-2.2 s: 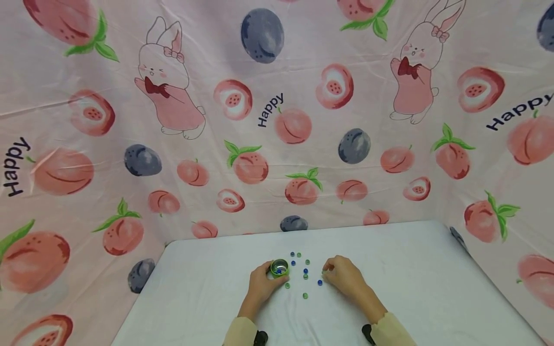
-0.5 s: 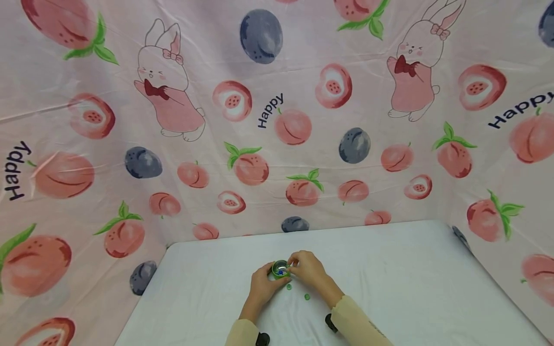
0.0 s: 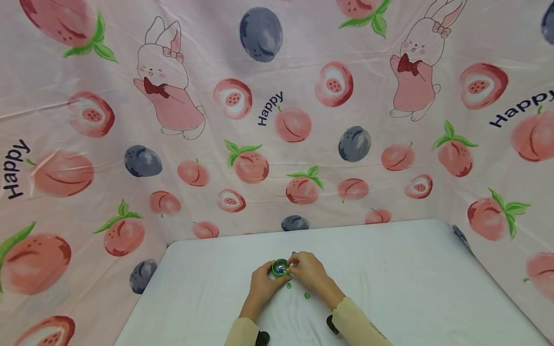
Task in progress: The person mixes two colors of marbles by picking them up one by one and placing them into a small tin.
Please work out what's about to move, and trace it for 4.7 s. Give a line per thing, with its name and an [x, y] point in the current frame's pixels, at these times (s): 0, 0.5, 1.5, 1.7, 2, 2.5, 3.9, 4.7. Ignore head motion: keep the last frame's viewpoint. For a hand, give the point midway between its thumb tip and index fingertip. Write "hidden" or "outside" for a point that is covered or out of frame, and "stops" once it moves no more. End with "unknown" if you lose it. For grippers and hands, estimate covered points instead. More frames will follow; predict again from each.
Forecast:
blue glass marble: [321, 282] [321, 282] [321, 282] [321, 282] [321, 281] [319, 277] [290, 267] [286, 269]
right hand: [278, 267] [287, 267] [311, 279] [312, 281] [312, 282] [309, 278] [280, 267] [279, 269]

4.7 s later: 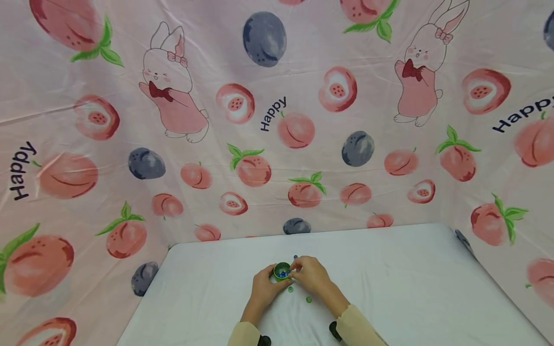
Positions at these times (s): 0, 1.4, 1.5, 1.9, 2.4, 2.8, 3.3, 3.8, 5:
green glass marble: [308, 299] [308, 299] [308, 299] [307, 297] [303, 282] [295, 275] [289, 271] [287, 272] hidden
right hand: [281, 272] [295, 298] [296, 299] [297, 297] [292, 283] [285, 275] [280, 270] [279, 270] [301, 272]

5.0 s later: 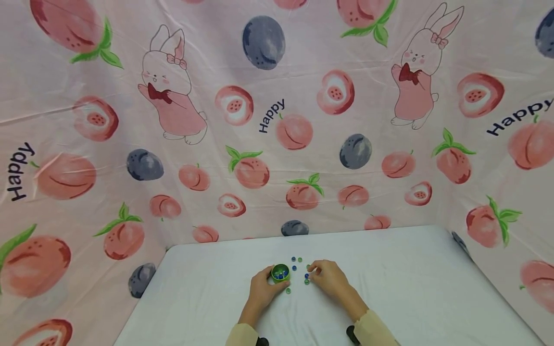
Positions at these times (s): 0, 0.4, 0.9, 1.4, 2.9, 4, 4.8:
blue glass marble: [306, 276] [306, 276] [307, 274] [307, 271] [286, 274] hidden hidden
right hand: [299, 273] [297, 275] [297, 275] [298, 272] [277, 273] [295, 276] [296, 280]

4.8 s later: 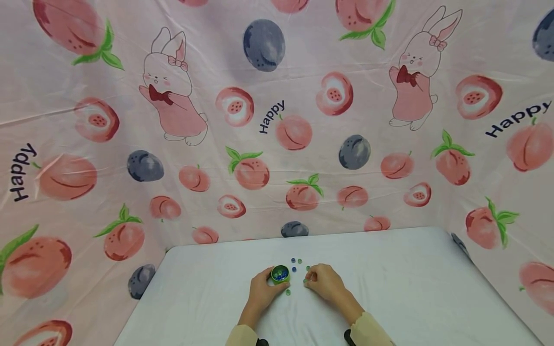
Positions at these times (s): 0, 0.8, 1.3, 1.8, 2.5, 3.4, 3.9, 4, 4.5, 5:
green glass marble: [306, 282] [291, 271] [287, 272] hidden hidden hidden hidden hidden hidden hidden
green glass marble: [288, 292] [288, 292] [288, 292] [288, 292] [288, 292] [293, 287] [291, 280] [290, 277] [284, 275] hidden
right hand: [296, 281] [282, 271] [279, 272] [280, 276] [279, 293] [284, 288] [282, 279] [280, 278] [277, 274] [286, 268]

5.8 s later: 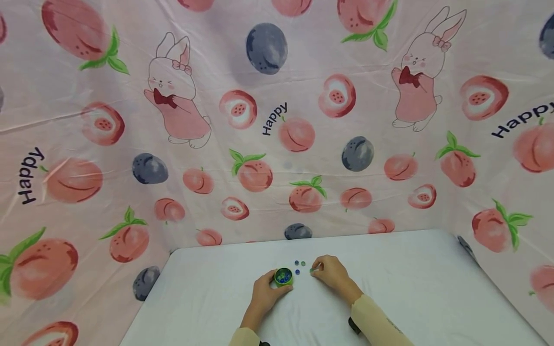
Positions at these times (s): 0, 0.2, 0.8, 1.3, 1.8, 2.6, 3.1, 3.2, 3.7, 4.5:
green glass marble: [312, 271] [312, 272] [309, 270] [297, 268] [290, 274] hidden hidden hidden hidden hidden
right hand: [302, 271] [302, 271] [299, 270] [290, 270] [280, 274] [283, 272] [295, 262] stops

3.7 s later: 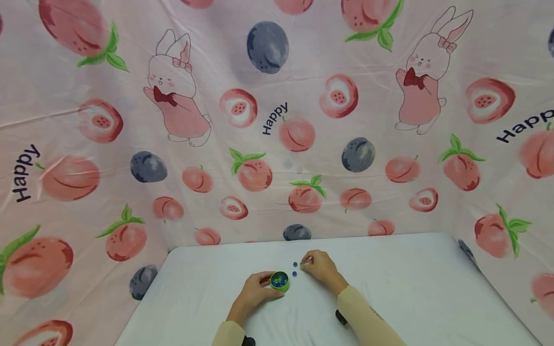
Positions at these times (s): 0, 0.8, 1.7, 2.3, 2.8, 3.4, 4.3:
green glass marble: [301, 264] [301, 265] [288, 274] hidden hidden hidden hidden
right hand: [292, 264] [292, 264] [278, 275] [280, 273] [284, 272] [285, 272] [277, 275]

